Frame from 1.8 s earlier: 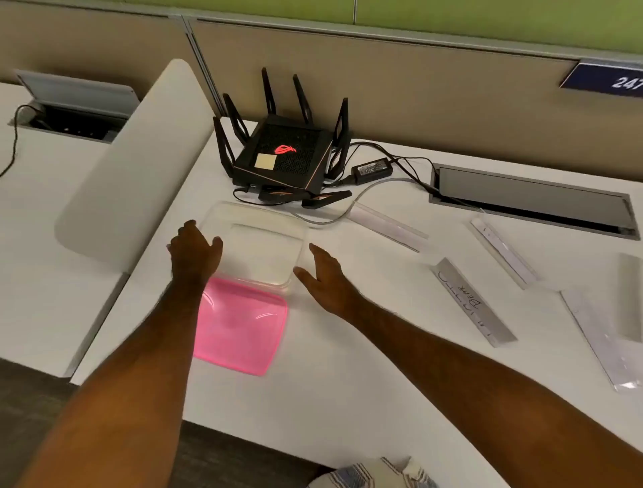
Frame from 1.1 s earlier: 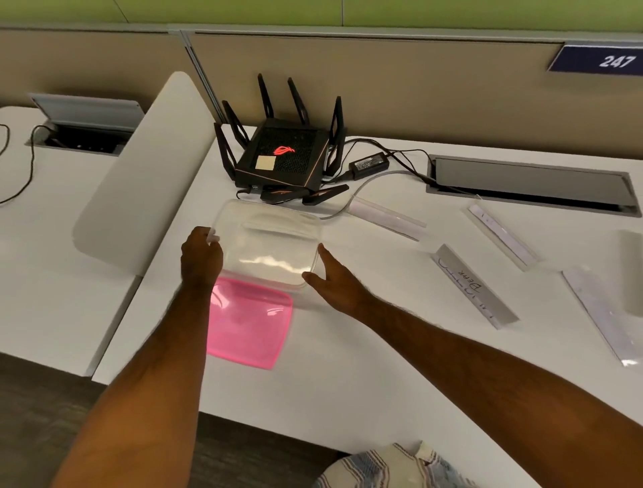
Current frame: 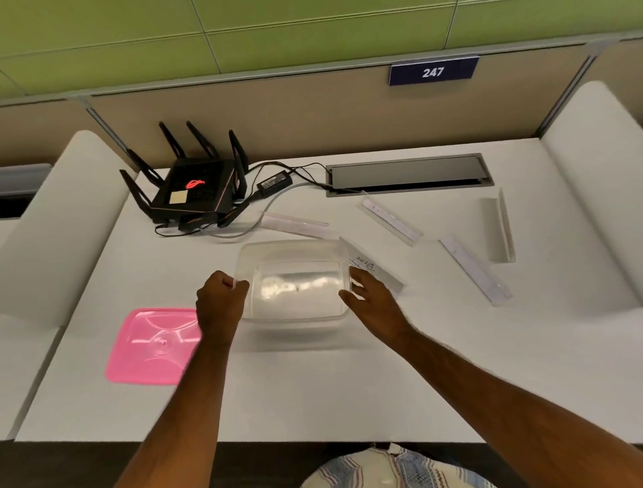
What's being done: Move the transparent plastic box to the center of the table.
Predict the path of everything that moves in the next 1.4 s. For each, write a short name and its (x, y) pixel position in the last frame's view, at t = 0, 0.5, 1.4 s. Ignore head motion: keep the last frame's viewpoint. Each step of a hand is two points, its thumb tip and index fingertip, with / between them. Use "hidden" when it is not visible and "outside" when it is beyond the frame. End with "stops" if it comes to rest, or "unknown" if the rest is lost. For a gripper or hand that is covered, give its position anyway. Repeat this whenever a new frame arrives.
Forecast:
transparent plastic box: (293, 282) (351, 312) (391, 332)
left hand: (244, 286)/(237, 291) (298, 313)/(288, 318) (339, 337)/(330, 342)
right hand: (341, 292)/(348, 268) (406, 319)/(415, 297) (448, 337)/(450, 318)

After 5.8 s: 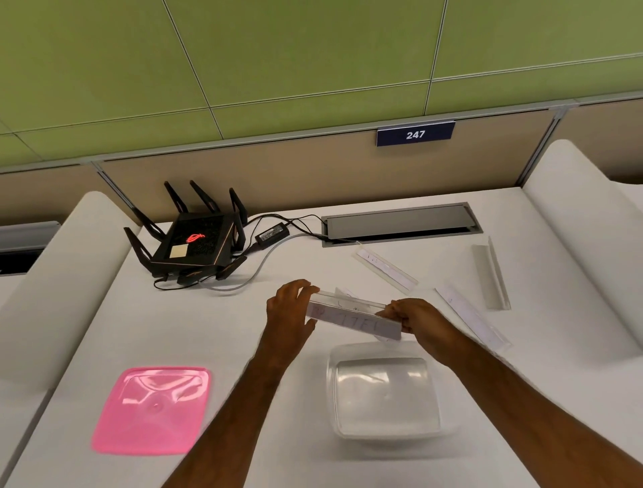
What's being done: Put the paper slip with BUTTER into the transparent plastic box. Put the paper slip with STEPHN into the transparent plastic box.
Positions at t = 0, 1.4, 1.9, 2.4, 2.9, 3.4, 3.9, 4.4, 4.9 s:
paper slip labeled BUTTER: (354, 316) (387, 339) (387, 354) (391, 376) stops
paper slip labeled STEPHN: (352, 300) (352, 300) (352, 300) (352, 300) (352, 300) (352, 300) (352, 300) (371, 308) (365, 305)
left hand: (317, 323)/(315, 291) (358, 361)/(340, 327) (361, 378)/(340, 347) (359, 395)/(345, 368) (338, 398)/(344, 389) (329, 399)/(341, 388) (354, 365)/(350, 363) (345, 301)/(343, 292) (345, 305)/(336, 281)
right hand: (395, 304)/(380, 319) (422, 358)/(422, 320) (425, 368)/(424, 339) (425, 383)/(428, 360) (428, 369)/(422, 371) (442, 371)/(434, 378) (412, 357)/(410, 348) (390, 318)/(396, 315) (379, 324)/(385, 317)

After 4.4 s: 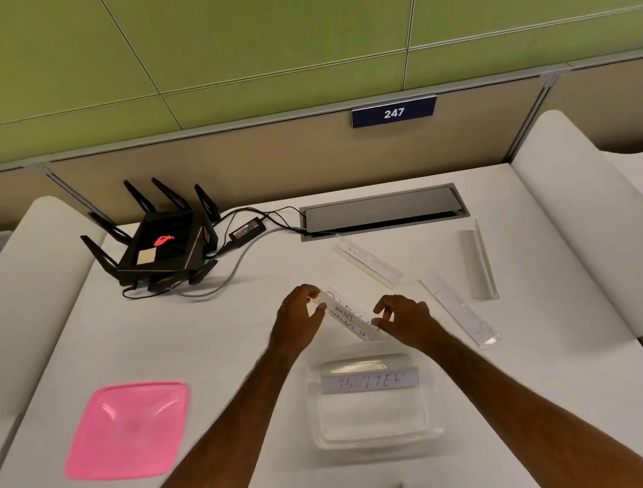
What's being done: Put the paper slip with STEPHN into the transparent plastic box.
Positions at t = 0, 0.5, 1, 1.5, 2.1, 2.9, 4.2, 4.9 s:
paper slip labeled STEPHN: (348, 315) (344, 309) (348, 299) (355, 288) (356, 309) (357, 313) (368, 353) (375, 395)
left hand: (322, 305)/(320, 295) (326, 305)/(316, 280) (323, 306)/(315, 277) (330, 294)/(318, 253) (326, 295)/(325, 282) (331, 315)/(319, 299) (339, 378)/(321, 346) (343, 420)/(339, 381)
right hand: (372, 319)/(378, 315) (361, 325)/(367, 317) (373, 299)/(371, 302) (381, 283)/(374, 287) (384, 283)/(374, 295) (387, 334)/(386, 294) (406, 372)/(398, 335) (407, 412)/(401, 376)

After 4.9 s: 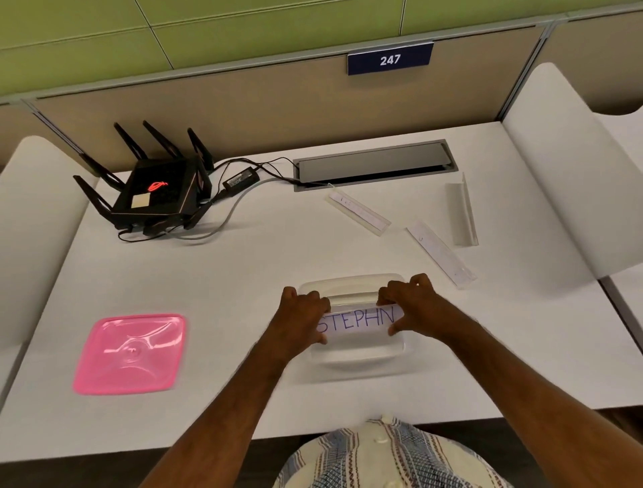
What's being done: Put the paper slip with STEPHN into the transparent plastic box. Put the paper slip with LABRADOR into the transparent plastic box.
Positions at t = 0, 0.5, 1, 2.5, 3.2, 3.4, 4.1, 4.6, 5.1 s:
paper slip labeled STEPHN: (359, 320) (357, 330) stops
paper slip labeled LABRADOR: (358, 210) (358, 210) (358, 210) (358, 210) (356, 206) (355, 204) (350, 205) (347, 215) (342, 245)
left hand: (329, 341)/(326, 309) (329, 336)/(327, 319) (325, 331)/(325, 323) (329, 215)/(319, 198) (337, 206)/(325, 186) (335, 207)/(324, 186) (325, 211)/(320, 180) (315, 223)/(312, 185) (308, 243)/(309, 208)
right hand: (387, 333)/(382, 304) (386, 331)/(381, 313) (392, 326)/(388, 323) (381, 225)/(388, 217) (377, 219)/(379, 217) (378, 215)/(379, 213) (383, 208)/(379, 210) (388, 217)/(376, 222) (392, 245)/(378, 250)

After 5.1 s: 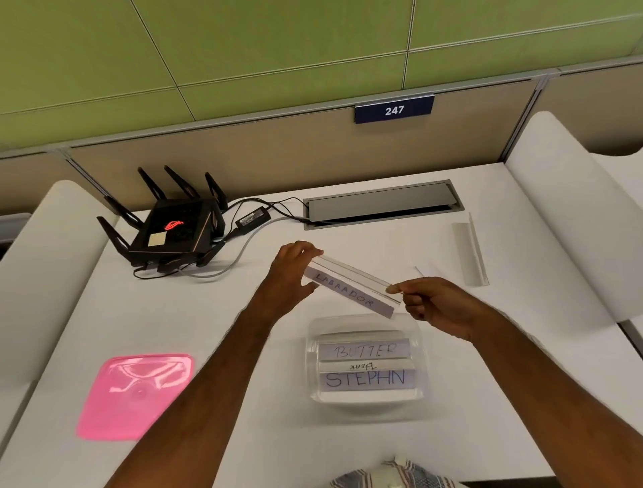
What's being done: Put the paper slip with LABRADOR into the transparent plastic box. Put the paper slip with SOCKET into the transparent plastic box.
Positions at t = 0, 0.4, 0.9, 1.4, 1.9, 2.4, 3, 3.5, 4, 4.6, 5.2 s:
paper slip labeled LABRADOR: (352, 287) (353, 307) (354, 311) (360, 317) (361, 326) (364, 341) (366, 348) stops
paper slip labeled SOCKET: (428, 274) (428, 274) (428, 274) (428, 274) (428, 274) (428, 274) (428, 274) (428, 274) (428, 274) (428, 274) (451, 287)
left hand: (318, 285)/(319, 251) (320, 313)/(316, 278) (325, 329)/(311, 293) (330, 338)/(316, 303) (334, 349)/(318, 316) (335, 365)/(321, 335) (333, 355)/(325, 343) (328, 345)/(323, 346) (340, 343)/(330, 341) (391, 282)/(387, 270) (428, 277)/(416, 250)
right hand: (401, 289)/(387, 293) (403, 301)/(392, 304) (398, 328)/(399, 289) (401, 333)/(399, 296) (403, 342)/(401, 311) (406, 357)/(400, 324) (409, 343)/(403, 332) (411, 340)/(410, 339) (402, 335)/(403, 327) (465, 307)/(469, 302) (472, 315)/(476, 309)

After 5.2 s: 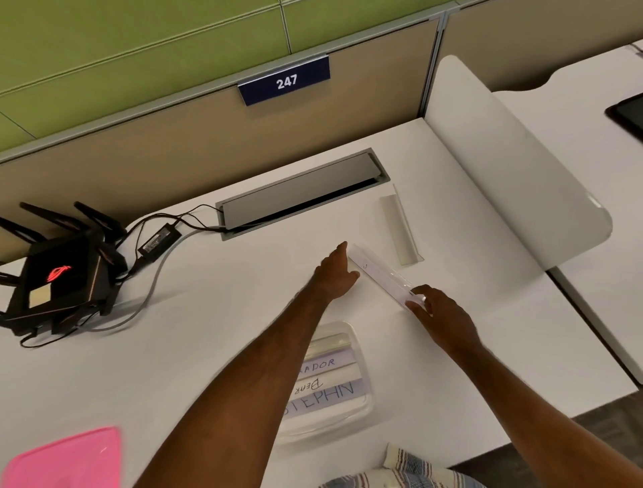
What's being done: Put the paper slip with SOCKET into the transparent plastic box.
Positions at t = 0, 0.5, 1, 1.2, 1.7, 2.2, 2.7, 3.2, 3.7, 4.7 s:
paper slip labeled SOCKET: (385, 277) (385, 275) (368, 272) (354, 276) (321, 288) (293, 323) (290, 339) (286, 346) (289, 347) (307, 394)
left hand: (358, 272)/(342, 243) (362, 274)/(350, 244) (345, 278)/(333, 237) (333, 284)/(317, 241) (290, 304)/(277, 257) (254, 327)/(243, 292) (252, 360)/(237, 324) (252, 378)/(235, 337) (254, 383)/(236, 341) (273, 431)/(257, 398)
right hand: (410, 303)/(413, 294) (413, 300)/(414, 297) (404, 288)/(399, 296) (395, 290)/(382, 295) (368, 290)/(352, 303) (342, 316)/(333, 325) (336, 310)/(327, 319) (327, 364)/(321, 316) (328, 357)/(322, 319) (348, 400)/(344, 368)

